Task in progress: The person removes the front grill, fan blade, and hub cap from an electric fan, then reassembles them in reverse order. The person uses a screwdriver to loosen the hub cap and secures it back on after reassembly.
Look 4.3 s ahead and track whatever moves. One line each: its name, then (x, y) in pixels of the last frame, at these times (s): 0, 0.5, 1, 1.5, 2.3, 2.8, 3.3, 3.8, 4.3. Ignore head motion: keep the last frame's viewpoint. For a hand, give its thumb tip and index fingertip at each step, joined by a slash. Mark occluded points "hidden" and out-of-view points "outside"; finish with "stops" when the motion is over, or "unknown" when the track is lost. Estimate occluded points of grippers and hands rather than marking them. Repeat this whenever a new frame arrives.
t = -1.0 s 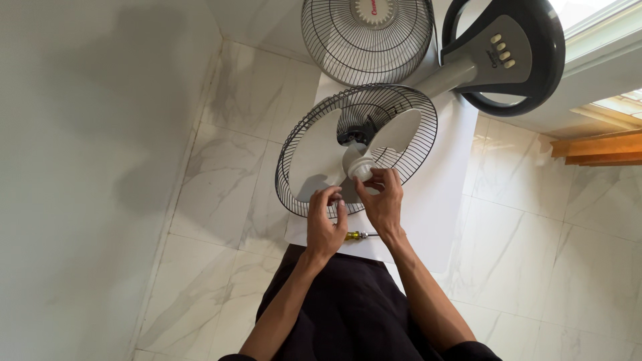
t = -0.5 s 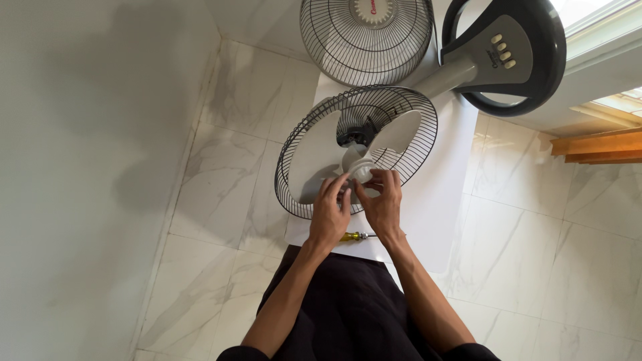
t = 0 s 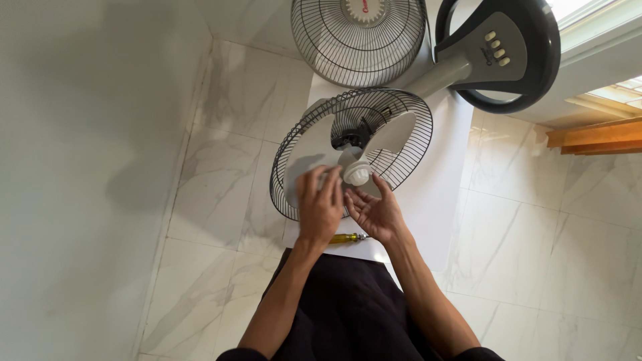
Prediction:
left hand: (341, 180)/(338, 167) (278, 184)/(268, 160) (278, 193)/(272, 164) stops
right hand: (375, 175)/(353, 189) (371, 167)/(347, 181) (361, 172)/(367, 178) (352, 182)/(370, 176) (373, 188)/(354, 175) (367, 186)/(349, 182) (360, 186)/(379, 166) (377, 174)/(352, 193) (370, 170)/(351, 187)

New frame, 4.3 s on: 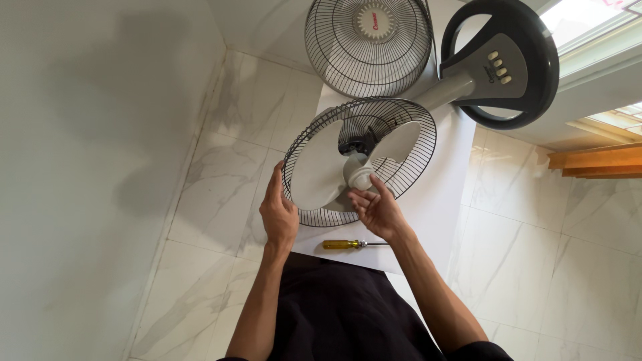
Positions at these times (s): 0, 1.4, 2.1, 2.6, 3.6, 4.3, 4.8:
left hand: (282, 193)/(277, 162) (283, 193)/(279, 162) (293, 207)/(271, 197) (315, 196)/(303, 186) (311, 197)/(312, 196) stops
right hand: (373, 175)/(354, 191) (363, 192)/(366, 178) (365, 189)/(379, 183) (384, 181)/(364, 192) (362, 177)/(370, 180) (361, 192)/(357, 179) (365, 197)/(355, 184)

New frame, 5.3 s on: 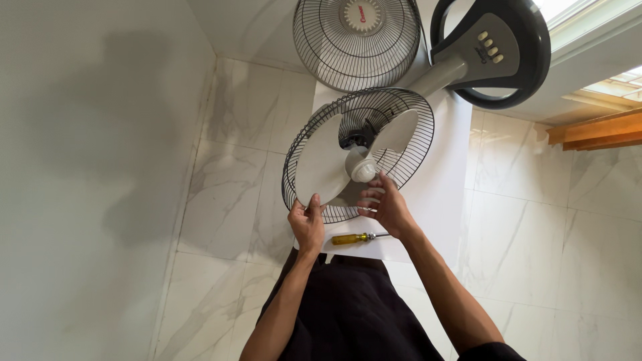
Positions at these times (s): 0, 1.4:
right hand: (384, 174)/(370, 186) (357, 182)/(372, 173)

